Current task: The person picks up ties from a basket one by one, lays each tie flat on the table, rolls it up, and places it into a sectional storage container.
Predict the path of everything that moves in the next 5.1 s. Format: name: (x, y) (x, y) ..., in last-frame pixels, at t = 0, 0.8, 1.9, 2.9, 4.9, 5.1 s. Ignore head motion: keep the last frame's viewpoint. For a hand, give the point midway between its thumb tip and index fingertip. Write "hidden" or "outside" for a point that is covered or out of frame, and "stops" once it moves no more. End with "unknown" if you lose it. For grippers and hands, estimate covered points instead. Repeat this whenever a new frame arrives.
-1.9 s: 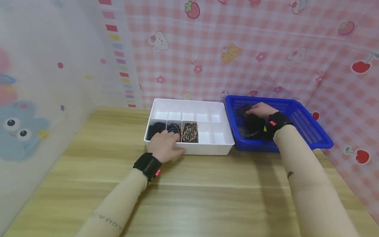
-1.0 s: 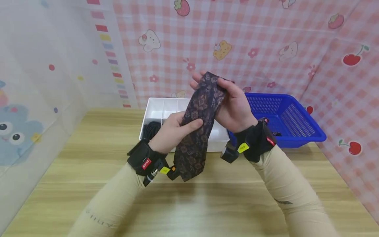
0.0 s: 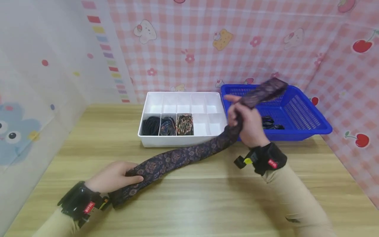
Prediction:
dark brown paisley tie: (204, 149) (182, 164) (205, 156) (210, 164) (207, 162) (210, 162)
left hand: (146, 173) (187, 161) (115, 145) (121, 162) (113, 154) (109, 154)
right hand: (224, 102) (185, 155) (263, 157) (283, 155) (284, 154) (235, 159)

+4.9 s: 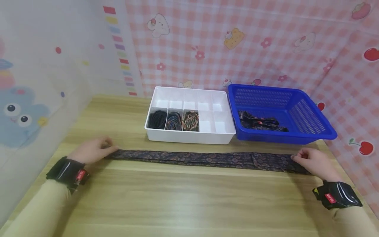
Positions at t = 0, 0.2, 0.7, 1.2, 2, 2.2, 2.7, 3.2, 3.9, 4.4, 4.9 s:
dark brown paisley tie: (210, 159) (214, 159) (220, 161) (227, 161) (226, 160) (229, 160) (236, 160) (237, 161) (237, 160) (244, 159) (233, 158)
left hand: (119, 145) (115, 145) (123, 134) (140, 142) (135, 148) (143, 140) (161, 148) (157, 152) (164, 144) (183, 159) (165, 153)
right hand: (287, 156) (239, 158) (143, 158) (147, 155) (147, 161) (147, 151) (167, 151) (172, 153) (174, 147) (193, 155) (186, 154)

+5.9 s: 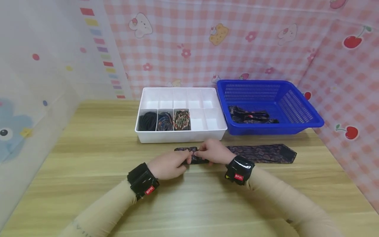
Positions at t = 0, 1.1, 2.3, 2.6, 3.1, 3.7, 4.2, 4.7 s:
dark brown paisley tie: (237, 151) (184, 154) (178, 154) (189, 152) (206, 156) (181, 155) (186, 153) (206, 154)
left hand: (187, 162) (171, 148) (163, 146) (180, 145) (200, 157) (166, 152) (175, 147) (198, 153)
right hand: (198, 155) (186, 149) (181, 149) (192, 146) (210, 154) (187, 151) (189, 147) (207, 153)

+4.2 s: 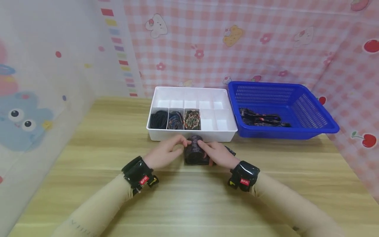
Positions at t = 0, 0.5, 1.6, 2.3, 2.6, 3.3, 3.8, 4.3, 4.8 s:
dark brown paisley tie: (195, 152) (216, 154) (202, 157) (193, 152) (193, 152) (201, 156) (219, 115) (215, 118) (215, 121)
left hand: (185, 146) (207, 153) (199, 153) (192, 151) (196, 152) (198, 150) (213, 107) (209, 114) (207, 115)
right hand: (198, 147) (216, 154) (205, 147) (195, 160) (194, 159) (220, 133) (220, 136) (221, 136) (223, 133)

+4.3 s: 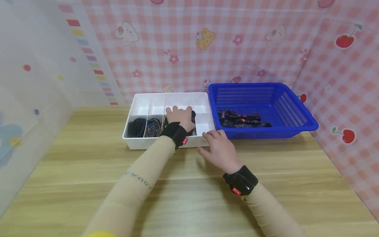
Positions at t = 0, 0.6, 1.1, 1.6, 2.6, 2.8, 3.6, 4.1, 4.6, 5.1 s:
dark tie with red flowers: (242, 120) (242, 120) (238, 119) (221, 124) (167, 140) (167, 151) (174, 144) (183, 157) (179, 177) (185, 162)
left hand: (190, 118) (184, 120) (131, 145) (137, 152) (156, 127) (154, 137) (157, 150) (111, 200) (89, 173) (100, 166)
right hand: (199, 140) (201, 137) (243, 122) unknown

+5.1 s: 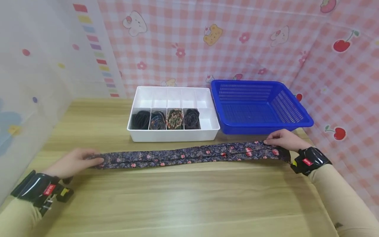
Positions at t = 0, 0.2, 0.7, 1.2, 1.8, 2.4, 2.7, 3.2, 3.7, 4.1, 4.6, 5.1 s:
dark tie with red flowers: (192, 155) (190, 155) (179, 156) (183, 159) (191, 157) (192, 158) (196, 160) (208, 157) (208, 158) (210, 158) (216, 158) (219, 157)
left hand: (106, 159) (107, 157) (89, 162) (92, 156) (98, 159) (94, 150) (97, 140) (118, 144) (116, 150) (114, 145) (132, 140) (151, 151)
right hand: (261, 143) (256, 143) (259, 148) (270, 148) (272, 152) (248, 147) (174, 158) (132, 167) (128, 166) (128, 165) (141, 151) (151, 157)

